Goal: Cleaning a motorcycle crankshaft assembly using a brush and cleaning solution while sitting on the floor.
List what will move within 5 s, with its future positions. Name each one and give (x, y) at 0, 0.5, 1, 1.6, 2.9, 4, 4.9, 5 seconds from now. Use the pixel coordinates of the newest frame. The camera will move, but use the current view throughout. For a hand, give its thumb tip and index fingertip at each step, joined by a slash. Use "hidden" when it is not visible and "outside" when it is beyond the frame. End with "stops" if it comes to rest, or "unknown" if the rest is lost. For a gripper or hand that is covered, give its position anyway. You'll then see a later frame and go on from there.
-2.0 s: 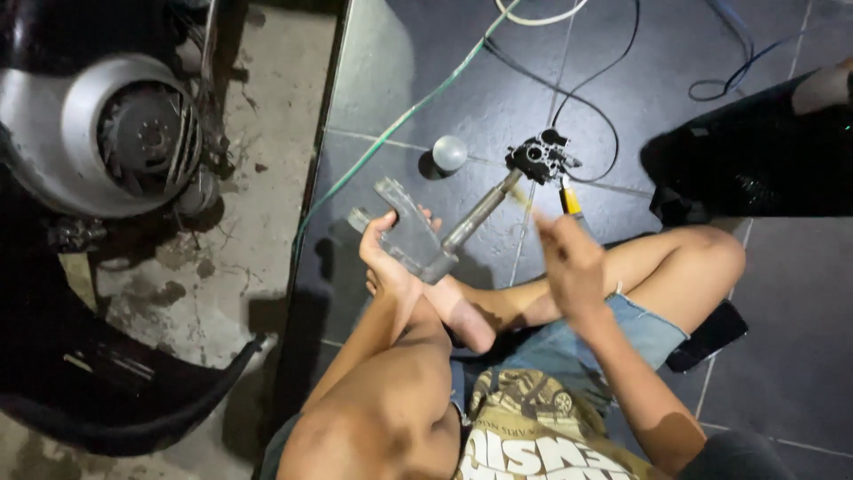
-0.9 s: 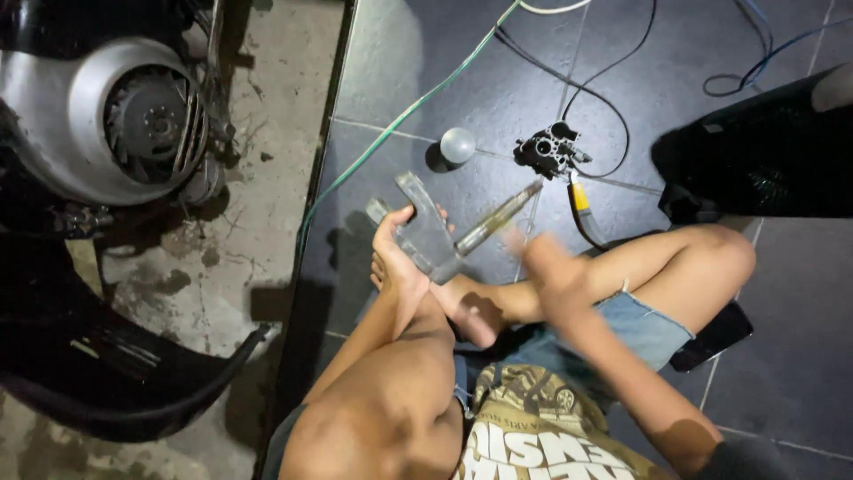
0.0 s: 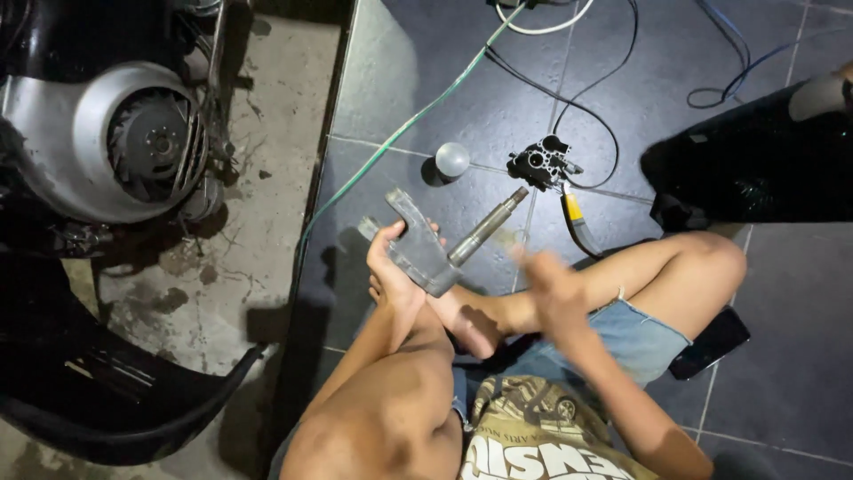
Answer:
yellow-handled wire brush: (517, 251) (525, 264) (525, 253) (527, 251) (528, 246) (528, 234) (475, 271) (522, 235)
right hand: (532, 262)/(524, 265) (535, 274)/(522, 271) (532, 264)/(521, 261) (530, 273)/(526, 272) (532, 264)/(527, 260) (527, 244)/(524, 241) (475, 289)/(475, 285) (525, 251)/(522, 247)

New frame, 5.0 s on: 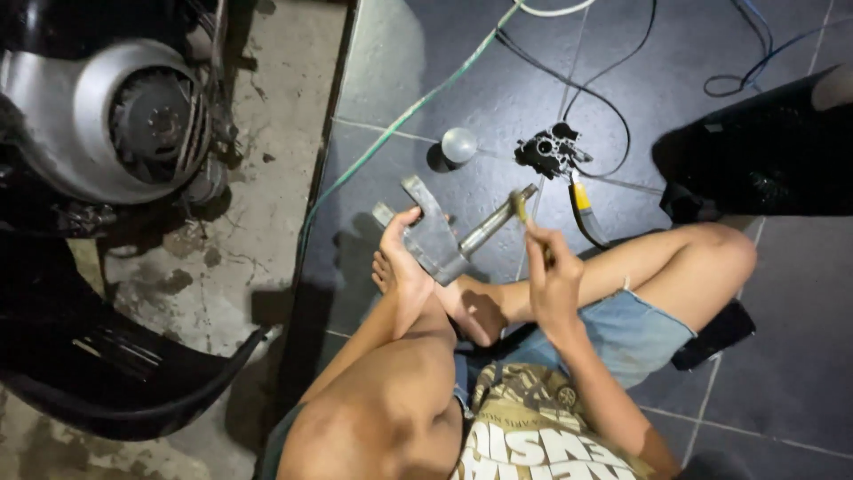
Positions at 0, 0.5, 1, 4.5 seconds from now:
left hand: (408, 212)/(424, 211) (403, 212)/(420, 211) (398, 211)/(412, 210) (390, 212)/(421, 213)

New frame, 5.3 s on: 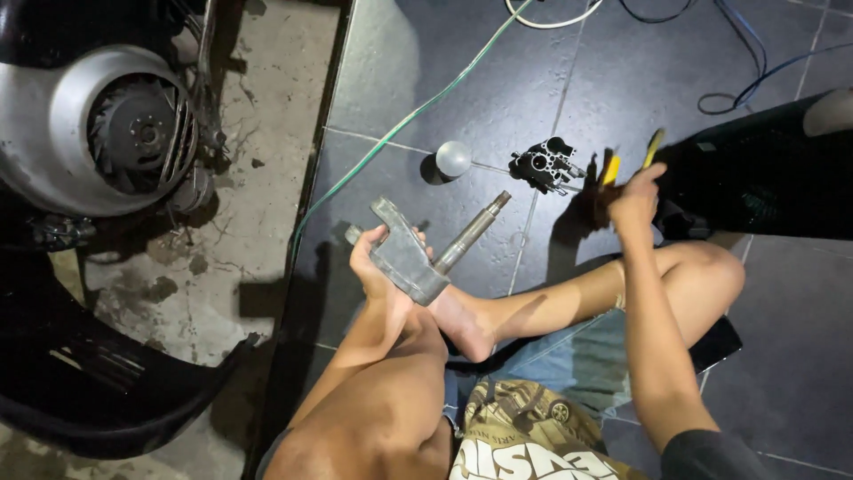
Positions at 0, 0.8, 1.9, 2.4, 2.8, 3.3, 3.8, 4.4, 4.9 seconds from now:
grey forked metal part with shaft: (416, 264) (414, 257) (426, 260) (432, 259) (435, 261) (426, 265) stops
yellow-handled wire brush: (649, 160) (564, 121) (534, 235) (524, 242) (489, 272) (507, 273) (516, 246) (499, 270) (523, 231)
yellow and grey utility knife: (609, 176) (493, 138) stops
right hand: (627, 188)/(653, 172) (552, 133)/(555, 132) (531, 255)/(525, 253) (513, 267)/(508, 269) (512, 272)/(503, 275) (513, 270)/(512, 283) (512, 271)/(506, 267) (504, 270)/(499, 271) (519, 253)/(512, 244)

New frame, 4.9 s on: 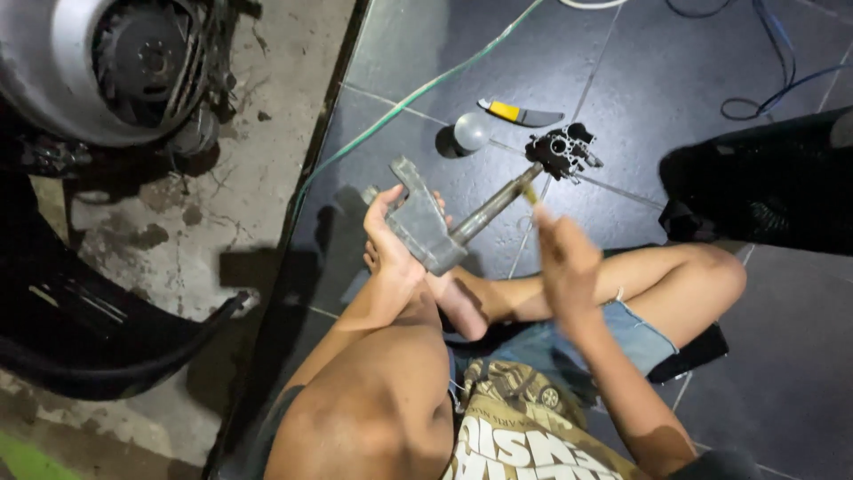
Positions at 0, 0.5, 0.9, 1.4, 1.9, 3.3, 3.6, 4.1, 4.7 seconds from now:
grey forked metal part with shaft: (433, 235) (436, 239) (445, 237) (445, 218) (446, 227) (438, 223) (432, 226) (441, 232) (433, 236)
yellow-handled wire brush: (538, 209) (526, 227) (510, 243) (529, 206) (539, 190) (540, 185) (516, 202) (522, 208) (615, 233)
left hand: (391, 188)/(423, 192) (402, 189)/(430, 192) (410, 212)/(415, 197) (464, 256)/(442, 206) (463, 269)/(447, 211) (457, 271)/(441, 210) (452, 272)/(436, 211) (452, 273)/(447, 211) (363, 189)/(424, 184)
right hand: (532, 231)/(526, 221) (519, 249)/(512, 244) (517, 249)/(512, 248) (520, 238)/(513, 227) (528, 217)/(524, 209) (541, 208)/(532, 199) (528, 214)/(521, 211) (541, 209)/(537, 217) (603, 242)/(607, 226)

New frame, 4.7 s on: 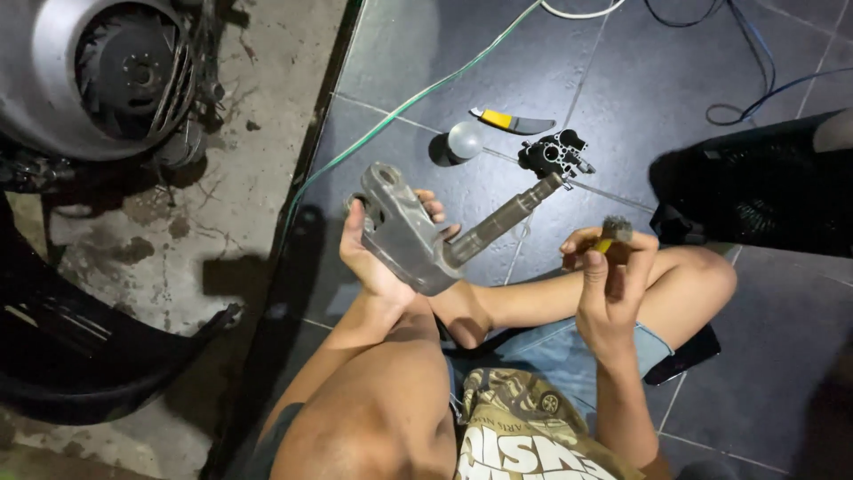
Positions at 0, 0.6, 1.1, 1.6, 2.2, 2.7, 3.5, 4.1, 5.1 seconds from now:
grey forked metal part with shaft: (426, 244) (415, 264) (399, 298) (398, 297) (396, 297) stops
yellow-handled wire brush: (606, 240) (517, 235) (505, 251) (497, 257) (505, 254) (516, 275) (521, 269) (533, 270) (538, 278)
left hand: (356, 197)/(417, 192) (374, 215)/(415, 219) (360, 251)/(394, 255) (359, 257)/(388, 261) (358, 256)/(393, 258) (354, 245)/(386, 253) (349, 255)/(392, 253) (358, 258)/(395, 261) (364, 249)/(393, 245)
right hand: (595, 249)/(599, 233) (519, 246)/(510, 238) (508, 263)/(498, 254) (495, 275)/(488, 263) (504, 268)/(492, 258) (514, 277)/(507, 264) (516, 277)/(511, 264) (527, 278)/(521, 265) (527, 286)/(524, 273)

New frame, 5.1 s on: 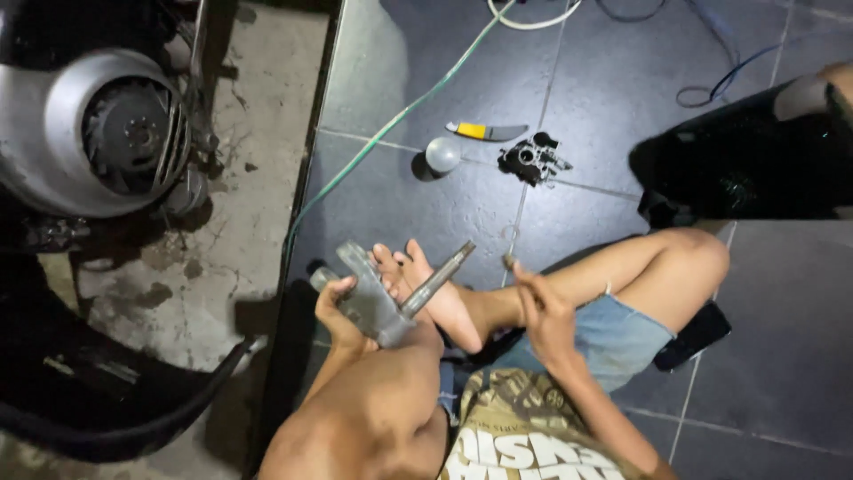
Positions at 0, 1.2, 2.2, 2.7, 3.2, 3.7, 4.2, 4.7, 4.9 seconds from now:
grey forked metal part with shaft: (384, 304) (403, 276) (419, 302) (413, 305) (409, 288) (400, 312) (403, 286) (395, 294) (393, 282)
yellow-handled wire brush: (522, 277) (524, 236) (545, 239) (545, 232) (567, 243) (547, 245) (536, 226) (517, 198) (555, 227)
left hand: (349, 268)/(378, 260) (348, 230)/(408, 226) (409, 330)/(433, 302) (416, 328)/(424, 305) (416, 318)/(422, 288) (421, 249)/(400, 257) (343, 300)/(378, 235) (371, 343)/(388, 253) (385, 359)/(398, 263)
right hand: (513, 286)/(508, 274) (516, 232)/(505, 206) (562, 255)/(537, 238) (581, 235)/(522, 224) (559, 228)/(543, 219) (546, 236)/(536, 233) (531, 216)/(523, 226) (524, 205)/(519, 220) (553, 224)/(545, 226)

